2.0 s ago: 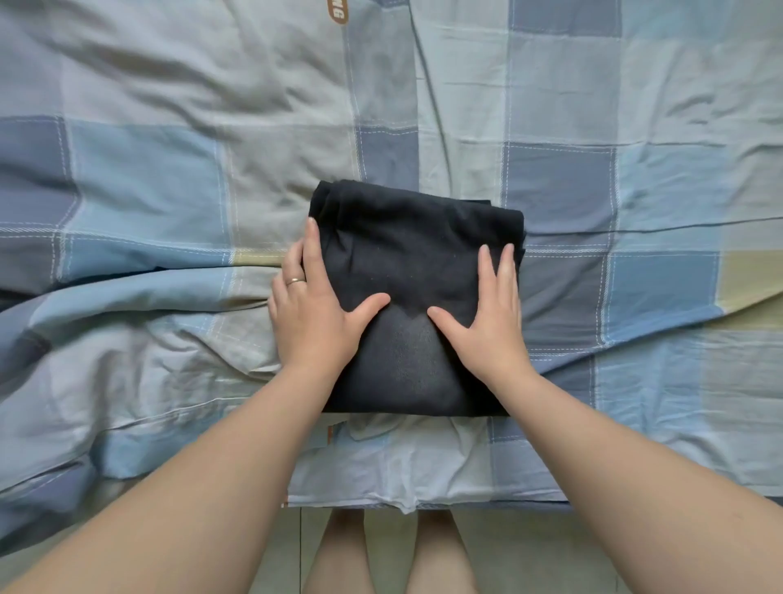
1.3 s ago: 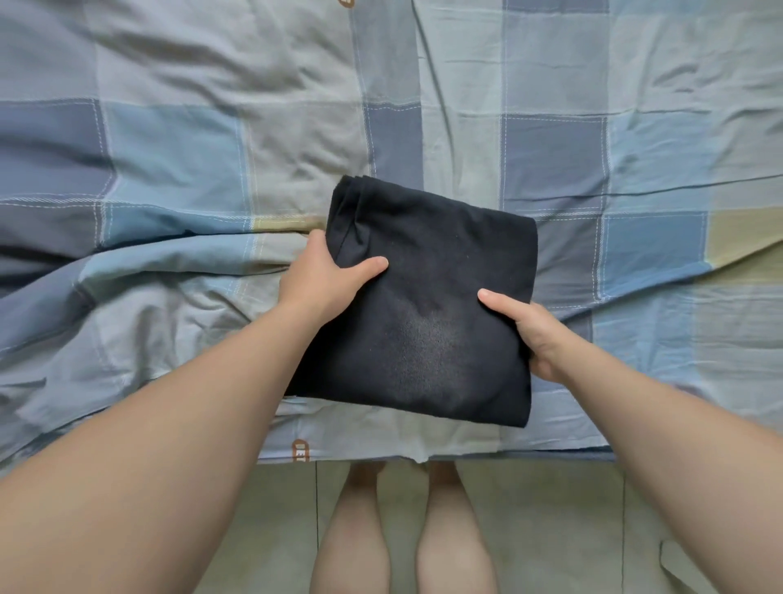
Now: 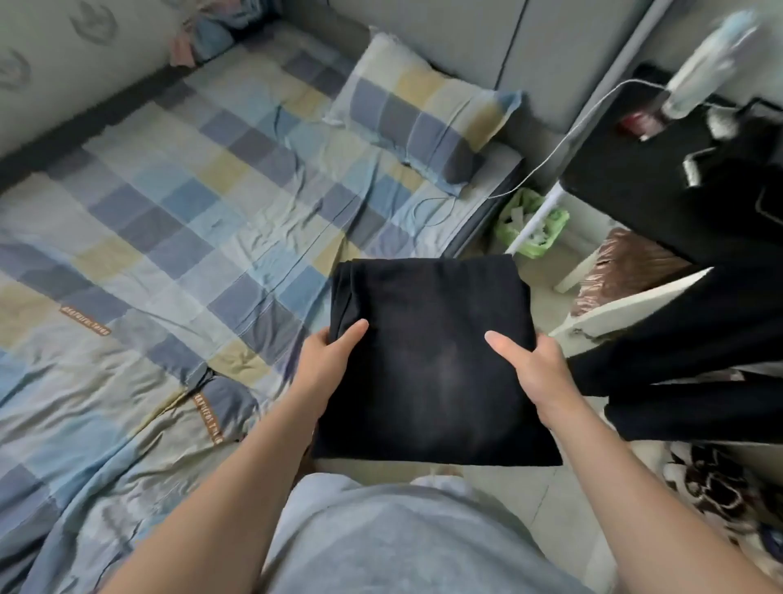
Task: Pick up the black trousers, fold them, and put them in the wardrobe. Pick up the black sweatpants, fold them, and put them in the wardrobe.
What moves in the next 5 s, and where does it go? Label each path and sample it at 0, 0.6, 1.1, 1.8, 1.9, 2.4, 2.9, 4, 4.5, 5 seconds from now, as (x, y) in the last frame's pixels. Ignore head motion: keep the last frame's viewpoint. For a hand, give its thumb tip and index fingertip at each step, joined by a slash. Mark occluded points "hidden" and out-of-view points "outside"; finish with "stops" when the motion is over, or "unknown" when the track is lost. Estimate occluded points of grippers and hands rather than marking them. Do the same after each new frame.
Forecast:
folded black trousers: (434, 361) outside outside outside outside outside outside outside stops
left hand: (365, 321)/(361, 333) outside outside outside outside outside outside outside outside outside
right hand: (489, 334)/(491, 323) outside outside outside outside outside outside outside outside outside

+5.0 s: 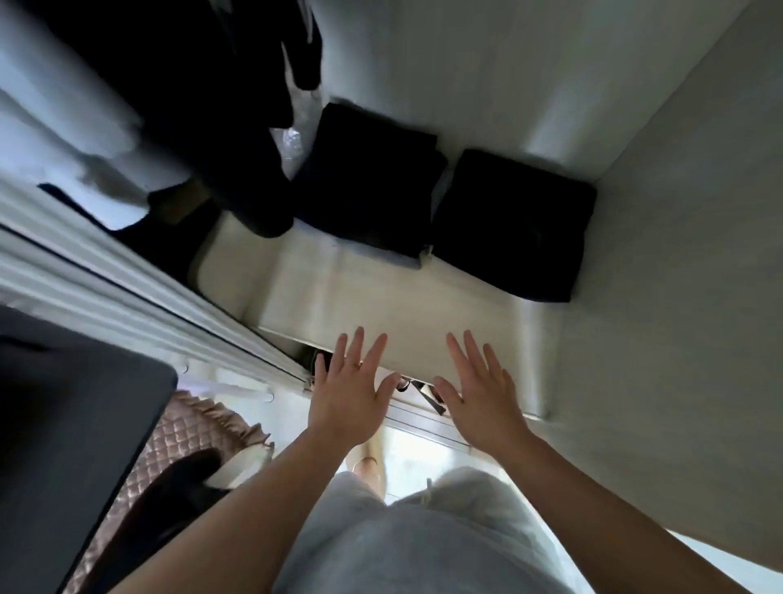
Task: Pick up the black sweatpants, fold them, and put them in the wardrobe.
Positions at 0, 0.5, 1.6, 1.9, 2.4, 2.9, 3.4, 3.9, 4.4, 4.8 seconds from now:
black sweatpants with white drawstring: (153, 514) (153, 514) outside outside hidden hidden hidden hidden hidden hidden
left hand: (394, 371)/(380, 330) (350, 550)/(311, 505) outside outside unknown
right hand: (437, 375)/(450, 333) (382, 502)/(368, 436) outside outside unknown

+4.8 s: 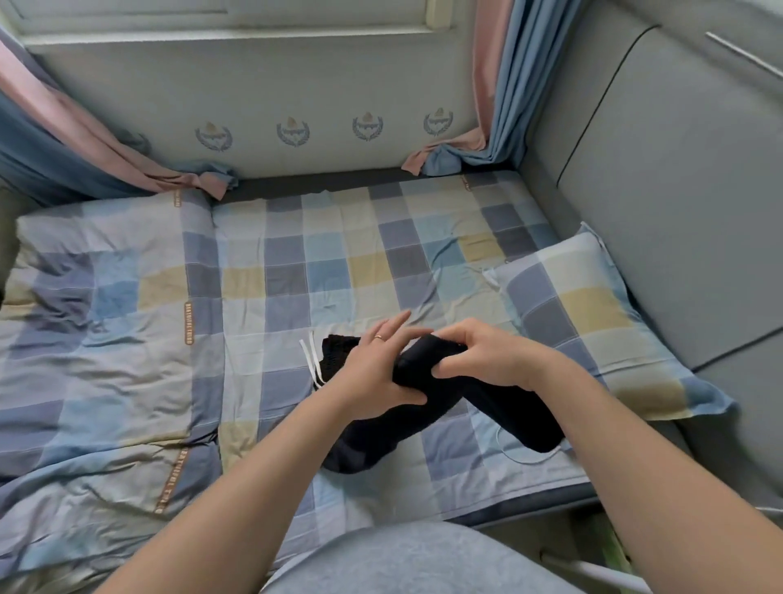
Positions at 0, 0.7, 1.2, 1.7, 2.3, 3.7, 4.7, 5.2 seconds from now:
black sweatpants with white drawstring: (422, 398) (374, 378) (380, 344) (409, 379) (424, 398) (413, 379) (401, 421) (455, 454)
left hand: (424, 396)/(432, 328) (340, 306)/(358, 324) (332, 258)/(390, 280) (370, 282)/(384, 278) (400, 351)/(411, 353) (381, 357)/(398, 352) (325, 353)/(327, 360) (447, 421)/(434, 380)
right hand: (437, 369)/(416, 368) (426, 375)/(432, 353) (378, 379)/(382, 356) (434, 310)/(424, 333) (445, 306)/(433, 297) (434, 299)/(412, 302) (457, 390)/(467, 402) (436, 361)/(450, 364)

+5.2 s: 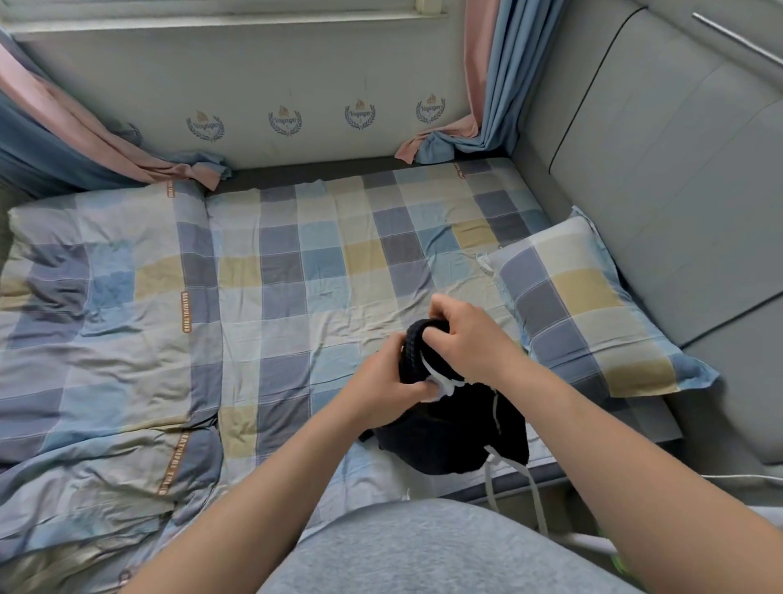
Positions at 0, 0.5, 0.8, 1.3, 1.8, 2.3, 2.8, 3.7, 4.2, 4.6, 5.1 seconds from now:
black sweatpants with white drawstring: (447, 416) (433, 406) (408, 399) (399, 402) (393, 408) (390, 398) (373, 336) outside outside outside outside
left hand: (438, 386)/(427, 350) (394, 353)/(399, 359) (350, 355)/(371, 347) (267, 392)/(285, 386) (266, 417)/(270, 412) (277, 390)/(273, 384) (222, 240)/(214, 249) unknown
right hand: (427, 329)/(441, 331) (404, 337)/(426, 333) (430, 348)/(423, 347) (508, 349)/(489, 341) (464, 354)/(472, 357) (462, 350)/(458, 340) (470, 215)/(482, 223) unknown

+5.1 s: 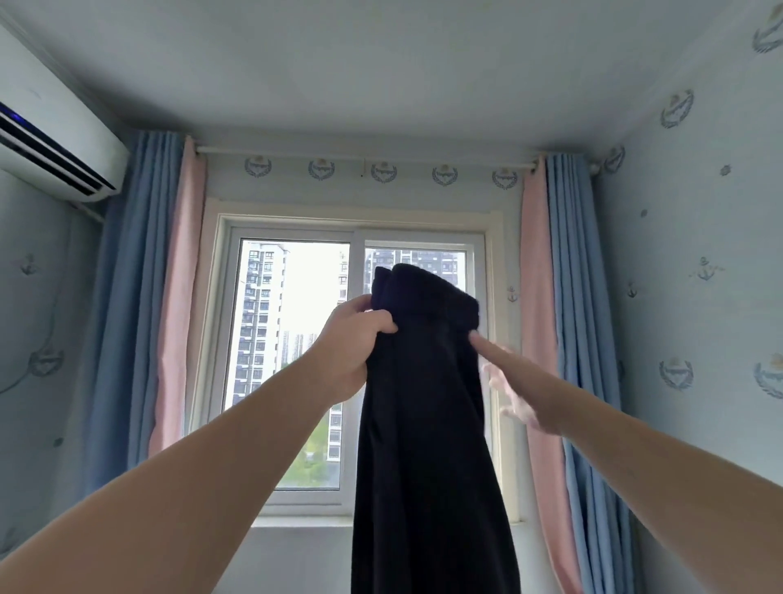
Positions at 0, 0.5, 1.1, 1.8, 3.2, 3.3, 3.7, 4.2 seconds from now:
black sweatpants with white drawstring: (428, 459) (329, 469) (177, 517) outside outside stops
left hand: (388, 335)/(405, 312) (234, 325)/(245, 300) outside outside outside outside outside unknown
right hand: (462, 336)/(473, 344) (324, 335)/(340, 335) (161, 246)/(192, 256) outside outside outside outside unknown

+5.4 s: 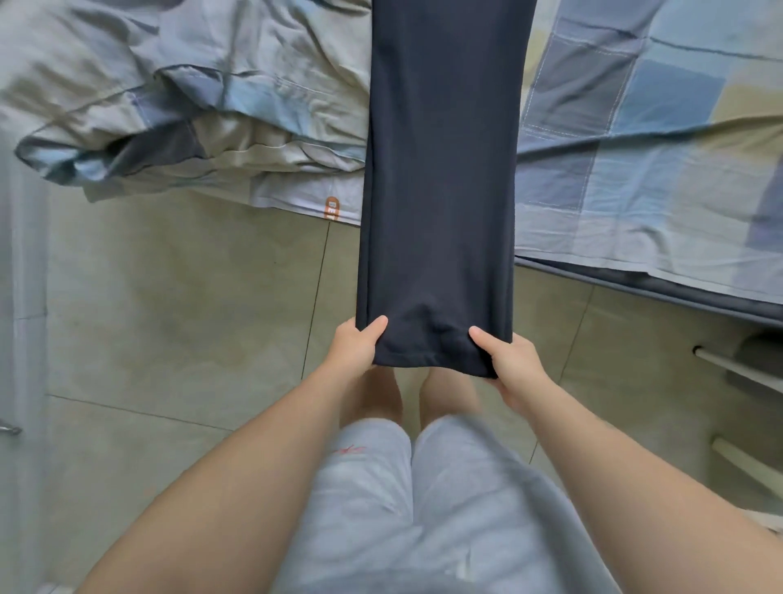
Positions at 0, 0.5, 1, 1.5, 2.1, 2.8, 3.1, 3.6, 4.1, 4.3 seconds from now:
black sweatpants with white drawstring: (443, 110) (441, 104) (438, 313) (464, 356) (472, 113) (471, 30) (458, 50) (458, 50) (458, 50) (455, 64)
left hand: (382, 317)/(381, 318) (330, 384)/(322, 383) outside outside (305, 75)/(330, 107) outside outside (424, 78)/(427, 100) (373, 210)/(359, 219) (374, 204)/(356, 209)
right hand: (468, 330)/(471, 327) (513, 411)/(516, 388) outside outside (732, 169)/(707, 192) outside outside (517, 79)/(500, 89) (472, 236)/(477, 245) (461, 229)/(472, 244)

